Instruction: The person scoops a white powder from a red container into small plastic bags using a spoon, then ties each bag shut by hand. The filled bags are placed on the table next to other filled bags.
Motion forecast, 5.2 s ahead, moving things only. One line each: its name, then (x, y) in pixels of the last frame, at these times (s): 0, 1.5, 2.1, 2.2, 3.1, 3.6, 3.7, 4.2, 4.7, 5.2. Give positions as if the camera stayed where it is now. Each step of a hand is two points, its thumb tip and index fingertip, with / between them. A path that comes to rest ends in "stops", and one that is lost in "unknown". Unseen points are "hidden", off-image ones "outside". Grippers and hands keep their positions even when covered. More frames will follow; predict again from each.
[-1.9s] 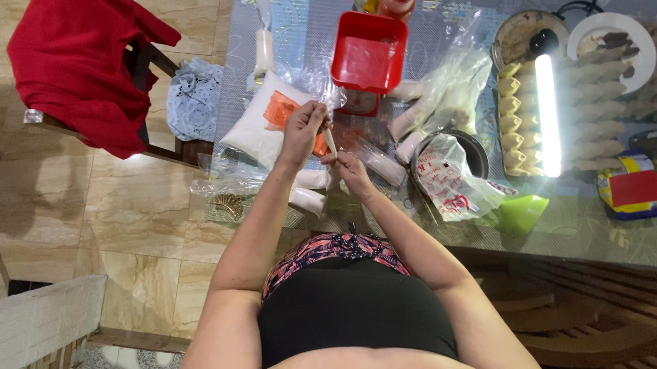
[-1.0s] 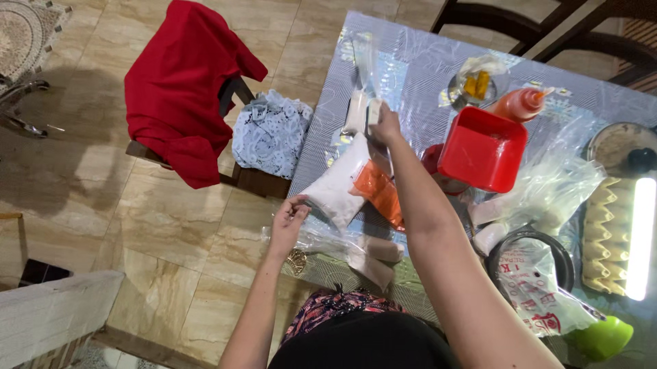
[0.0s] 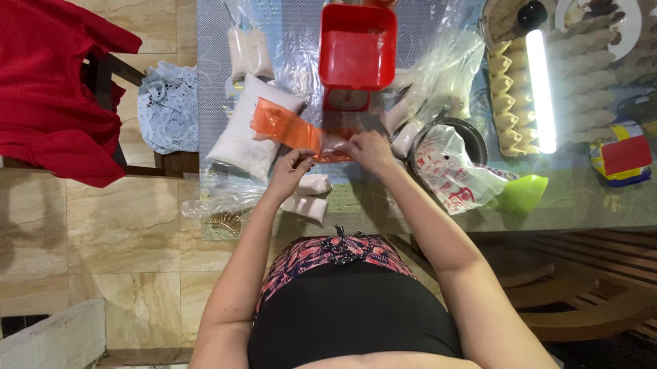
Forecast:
small plastic bag of white powder: (391, 168) (385, 177) (383, 163) (380, 165) (378, 146) (394, 126) (390, 131) (388, 160) (374, 149) (368, 152)
left hand: (310, 159)/(312, 152) (397, 123)/(405, 132) (381, 102)/(395, 111) (384, 107)/(398, 109) (415, 71)/(405, 81) (387, 158)/(374, 111) (382, 151)/(377, 119) (386, 156)/(371, 124) (370, 143)/(368, 123) (308, 156)/(318, 162)
right hand: (348, 147)/(350, 140) (432, 38)/(415, 64) (422, 85)/(386, 74) (403, 91)/(373, 82) (371, 103)/(355, 98) (431, 56)/(413, 58) (426, 62)/(406, 61) (415, 76)/(398, 72) (403, 82)/(389, 79) (386, 84)/(382, 97)

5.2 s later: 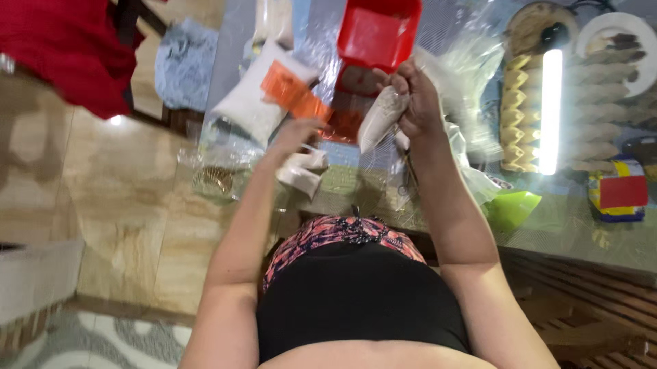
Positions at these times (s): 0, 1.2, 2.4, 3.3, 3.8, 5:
small plastic bag of white powder: (379, 120) (337, 139) (361, 144) (354, 146) (356, 145) (354, 160)
left hand: (319, 123)/(327, 133) (344, 105)/(347, 96) (359, 155)/(358, 146) (360, 165)/(360, 148) (360, 152)/(355, 142) (350, 155)/(349, 159)
right hand: (409, 63)/(403, 74) (354, 82)/(347, 84) (380, 121)/(371, 134) (366, 142)/(368, 143) (361, 142)/(365, 140) (363, 150)/(368, 149)

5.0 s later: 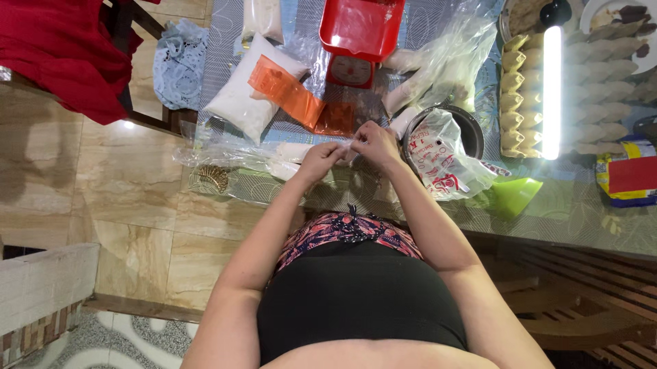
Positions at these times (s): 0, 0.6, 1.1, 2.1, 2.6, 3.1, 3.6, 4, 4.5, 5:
small plastic bag of white powder: (346, 156) (331, 159) (328, 163) (344, 165) (347, 157) (277, 105) outside outside (276, 1) (276, 1)
left hand: (342, 151)/(342, 155) (318, 136)/(322, 141) (317, 136)/(321, 139) (318, 106)/(324, 114) (320, 98)/(326, 106) (205, 34)/(204, 21) (199, 96)/(200, 84) (210, 101)/(215, 94) (223, 102)/(227, 95) (237, 127)/(238, 124)
right hand: (354, 145)/(360, 144) (335, 155)/(333, 150) (327, 154)/(328, 149) (334, 146)/(331, 150) (342, 145)/(336, 150) (272, 97)/(278, 74) outside (285, 10)/outside (262, 105)/(259, 97) (284, 131)/(284, 130)

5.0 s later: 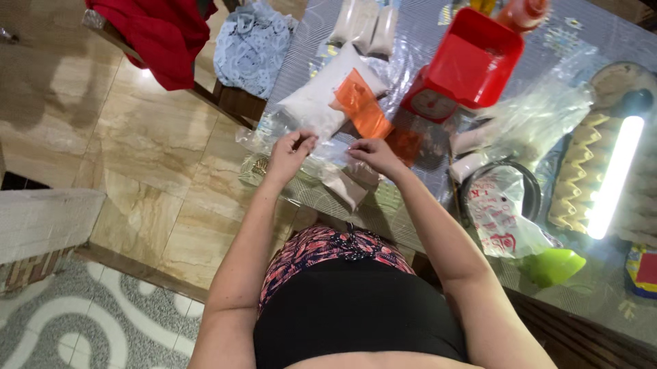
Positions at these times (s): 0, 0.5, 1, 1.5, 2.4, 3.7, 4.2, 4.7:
small plastic bag of white powder: (360, 174) (400, 131) (413, 164) (421, 144) (448, 156) (421, 166) (431, 158) (461, 157)
left hand: (316, 142)/(314, 138) (394, 145)/(393, 140) (452, 150)/(452, 133) (476, 132)/(495, 114) (450, 191)/(456, 167) (447, 159)/(451, 141) (450, 153)/(453, 146) (465, 156)/(470, 144)
right hand: (351, 154)/(349, 152) (392, 156)/(403, 122) (475, 130)/(472, 115) (438, 123)/(434, 116) (546, 115)/(523, 133) (492, 127)/(469, 133) (482, 133)/(464, 119) (411, 161)/(398, 167)

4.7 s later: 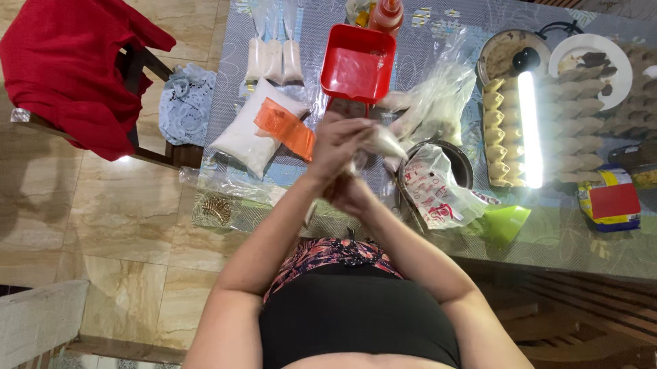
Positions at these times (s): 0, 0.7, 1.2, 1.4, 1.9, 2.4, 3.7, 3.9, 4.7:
small plastic bag of white powder: (385, 142) (338, 165) (340, 167) (340, 168) (342, 177) (342, 176) (332, 185) (334, 187) (327, 184)
left hand: (369, 137)/(371, 126) (357, 190)/(356, 168) (356, 191)/(346, 168) (352, 188)/(348, 168) (340, 171)/(339, 165) (339, 176)/(333, 172) (324, 154)/(327, 156) (326, 154)/(330, 157) (310, 119)/(316, 123)
right hand: (336, 157)/(329, 166) (367, 146)/(364, 148) (347, 161)/(351, 158) (351, 164)/(353, 162) (344, 162)/(343, 167) (347, 166)/(351, 166) (331, 171)/(330, 169) (330, 172)/(327, 168) (318, 164)/(314, 167)

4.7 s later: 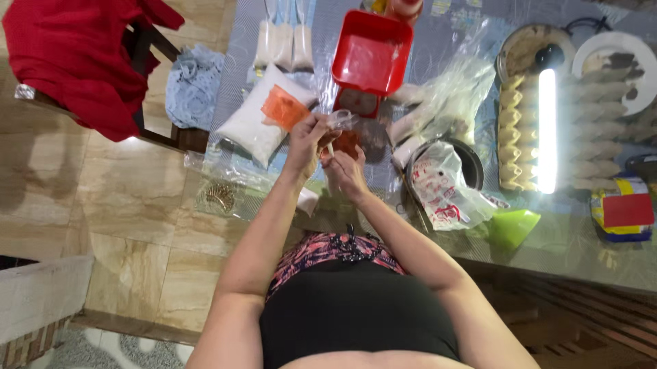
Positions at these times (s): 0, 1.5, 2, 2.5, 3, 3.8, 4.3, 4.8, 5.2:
small plastic bag of white powder: (337, 182) (240, 46) (240, 40) stops
small plastic bag of white powder: (305, 201) (305, 201) (280, 189) (300, 192) (295, 175) (317, 128) (343, 119) (349, 134) (354, 129)
left hand: (324, 115)/(329, 120) (245, 79)/(235, 47) (232, 105)/(221, 82) (237, 152)/(222, 154) (292, 149)/(288, 138) (333, 60)/(351, 40) (347, 152)/(348, 121) (351, 159)/(352, 137) (351, 163)/(343, 131)
right hand: (328, 161)/(324, 163) (297, 131)/(296, 124) (260, 182)/(261, 162) (280, 178)/(285, 173) (291, 163)/(292, 154) (320, 113)/(312, 110) (361, 79)/(356, 84) (371, 96)/(354, 106) (378, 102)/(361, 105)

